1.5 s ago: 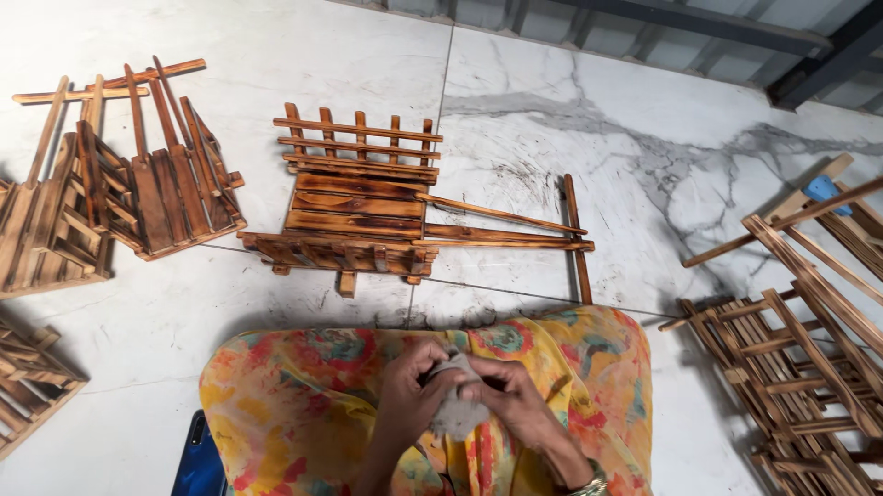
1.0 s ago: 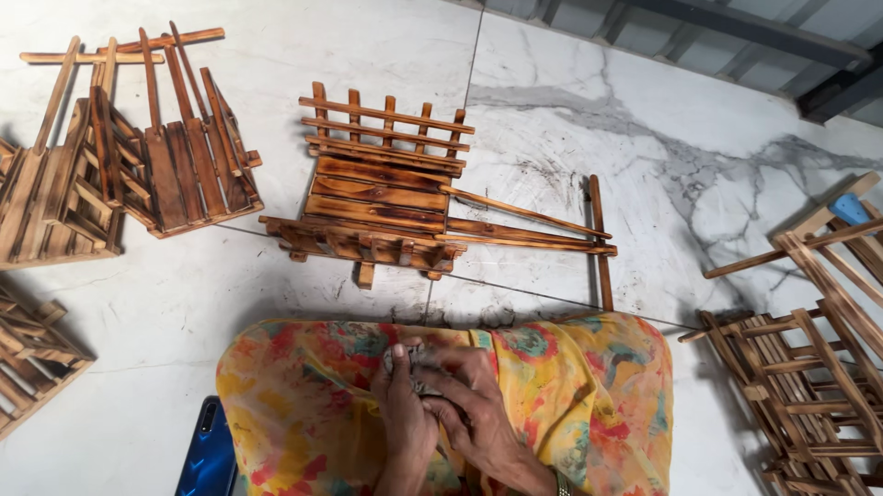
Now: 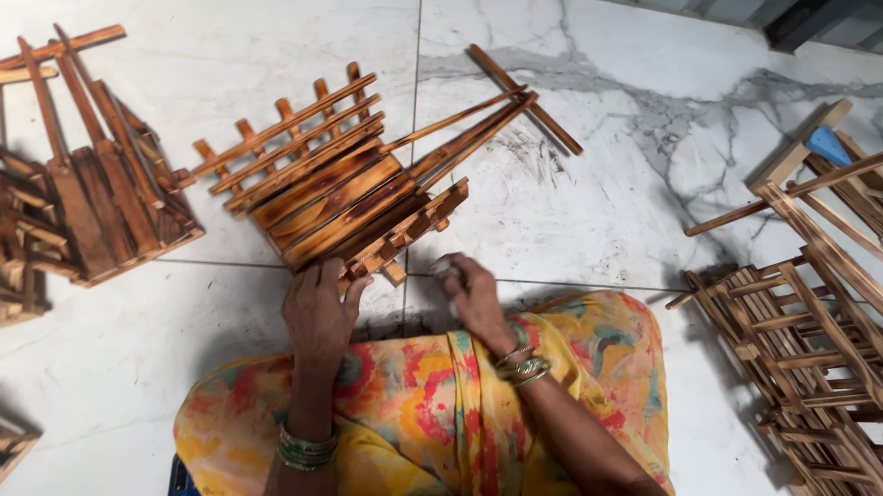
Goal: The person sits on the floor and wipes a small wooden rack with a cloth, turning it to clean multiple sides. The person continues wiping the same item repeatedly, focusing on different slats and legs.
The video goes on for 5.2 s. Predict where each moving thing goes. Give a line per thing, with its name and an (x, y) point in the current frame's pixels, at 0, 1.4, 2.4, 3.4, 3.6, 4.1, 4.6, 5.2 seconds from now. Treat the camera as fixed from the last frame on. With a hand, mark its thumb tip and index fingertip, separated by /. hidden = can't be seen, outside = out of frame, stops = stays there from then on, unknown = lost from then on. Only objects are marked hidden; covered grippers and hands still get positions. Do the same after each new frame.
grey wiping cloth: (447, 273) (403, 258) (425, 231) (431, 233) (422, 241) (446, 222) (411, 278) (383, 295)
left hand: (369, 280)/(338, 264) (353, 287)/(328, 273) (352, 291)/(327, 274) (352, 293)/(327, 278) (352, 294)/(327, 278) (352, 297)/(324, 281) (355, 294)/(329, 278) (362, 287)/(336, 261)
right hand: (448, 276)/(442, 263) (417, 273)/(394, 244) (443, 230)/(430, 214) (447, 245)/(439, 229) (431, 252)/(417, 232) (452, 221)/(448, 211) (412, 279)/(414, 273) (400, 317)/(397, 297)

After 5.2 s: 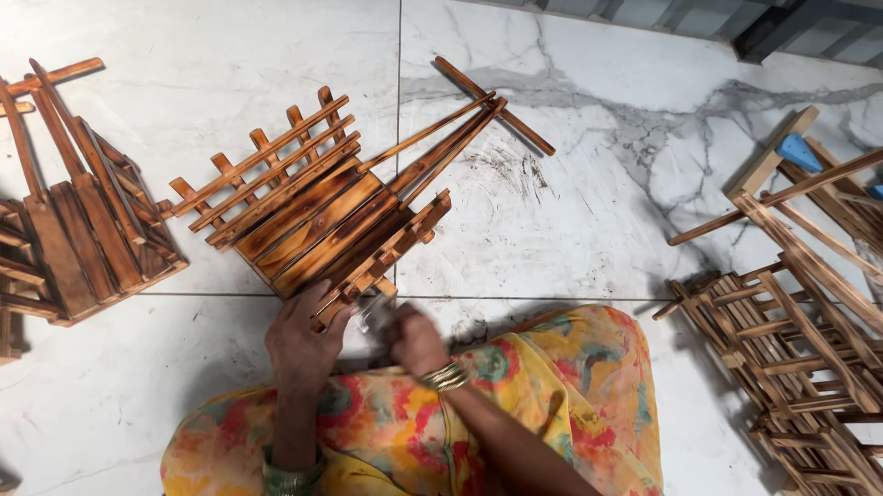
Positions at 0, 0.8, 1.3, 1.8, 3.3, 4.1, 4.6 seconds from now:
grey wiping cloth: (373, 316) (426, 245) (475, 230) (456, 218) (324, 233) (429, 279) (389, 277)
left hand: (350, 310)/(322, 285) (343, 326)/(322, 298) (342, 327)/(321, 300) (342, 327)/(322, 297) (343, 322)/(293, 288) (343, 330)/(308, 289) (337, 328)/(326, 295)
right hand: (390, 337)/(386, 317) (424, 253)/(429, 247) (478, 246)/(486, 225) (458, 228)/(467, 218) (351, 259)/(351, 250) (442, 284)/(434, 273) (390, 307)/(384, 286)

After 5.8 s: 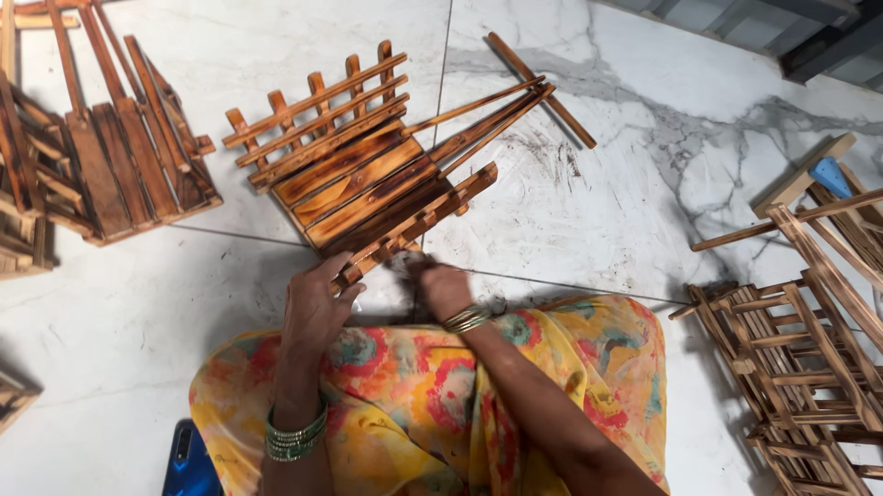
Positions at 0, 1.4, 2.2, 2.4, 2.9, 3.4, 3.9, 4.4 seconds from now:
small stained wooden cart-shaped rack: (359, 190) (361, 194) (372, 238) (374, 238) (381, 243) (385, 232) (384, 222) (386, 233)
grey wiping cloth: (406, 267) (498, 278) (320, 197) (327, 201) (332, 200) (465, 245) (369, 267) (354, 197)
left hand: (364, 288)/(349, 252) (339, 259)/(363, 236) (293, 263)/(265, 251) (294, 276)/(293, 266) (307, 276)/(310, 267) (309, 278)/(315, 268) (305, 276)/(313, 264) (466, 302)/(433, 273)
right hand: (413, 291)/(414, 283) (509, 282)/(509, 269) (367, 193)/(322, 188) (371, 212)/(338, 205) (367, 206)/(336, 195) (479, 235)/(479, 232) (395, 267)/(381, 276) (390, 200)/(363, 192)

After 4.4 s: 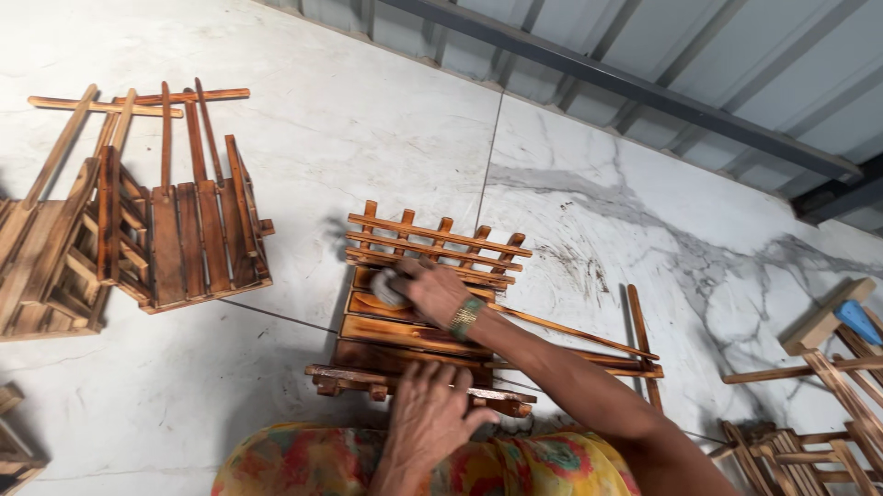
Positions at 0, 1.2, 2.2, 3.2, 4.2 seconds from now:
grey wiping cloth: (388, 287) (285, 299) (500, 268) (408, 225) (393, 306)
left hand: (489, 409)/(458, 373) (494, 420)/(485, 389) (500, 409)/(479, 393) (495, 419)/(475, 396) (375, 325)/(374, 349)
right hand: (421, 293)/(397, 282) (343, 307)/(323, 303) (515, 284)/(497, 262) (445, 245)/(427, 230) (448, 272)/(447, 251)

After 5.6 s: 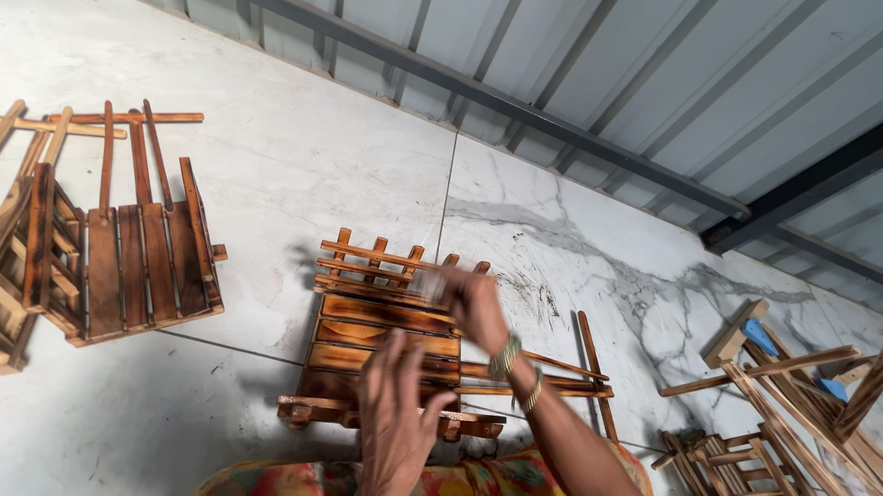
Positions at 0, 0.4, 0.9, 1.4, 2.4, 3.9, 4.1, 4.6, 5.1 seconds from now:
grey wiping cloth: (430, 285) (397, 255) (408, 251) (451, 211) (417, 243) (399, 282) (337, 337) (437, 348) (333, 341)
left hand: (447, 388)/(406, 349) (445, 410)/(420, 413) (450, 410)/(424, 423) (444, 410)/(418, 421) (448, 416)/(431, 424) (454, 432)/(419, 433) (449, 433)/(412, 442) (452, 430)/(417, 424) (366, 380)/(340, 370)
right hand: (457, 293)/(423, 277) (406, 249)/(410, 247) (421, 235)/(412, 227) (457, 219)/(450, 213) (426, 246)/(428, 244) (425, 295)/(415, 284) (366, 331)/(333, 330) (462, 346)/(432, 340) (357, 343)/(331, 337)

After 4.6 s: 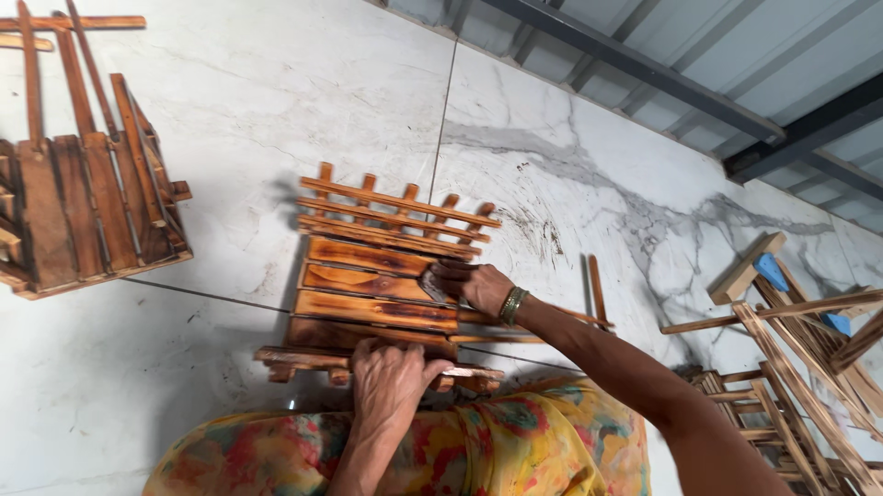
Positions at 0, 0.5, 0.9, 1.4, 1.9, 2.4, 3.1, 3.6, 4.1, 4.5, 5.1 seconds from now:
small stained wooden cart-shaped rack: (378, 292) (388, 295) (386, 295) (385, 302) (393, 299) (392, 293) (387, 299) (397, 296) stops
grey wiping cloth: (436, 282) (325, 277) (443, 321) (345, 327) (329, 255) (460, 273) (396, 256) (513, 286) (348, 233) (471, 266) (407, 220)
left hand: (449, 367)/(414, 361) (357, 322)/(329, 312) (329, 320)/(320, 291) (285, 342)/(289, 320) (293, 341)/(301, 322) (291, 326)/(301, 316) (436, 406)/(403, 366) (445, 401)/(416, 365) (442, 408)/(409, 372) (443, 400)/(411, 365) (446, 395)/(413, 363)
right hand: (461, 281)/(430, 275) (350, 280)/(323, 273) (448, 314)/(425, 315) (370, 336)/(349, 337) (354, 260)/(329, 249) (480, 287)/(459, 263) (428, 279)/(408, 266) (522, 293)/(520, 289) (375, 248)/(365, 243) (494, 281)/(476, 262) (425, 248)/(418, 235)

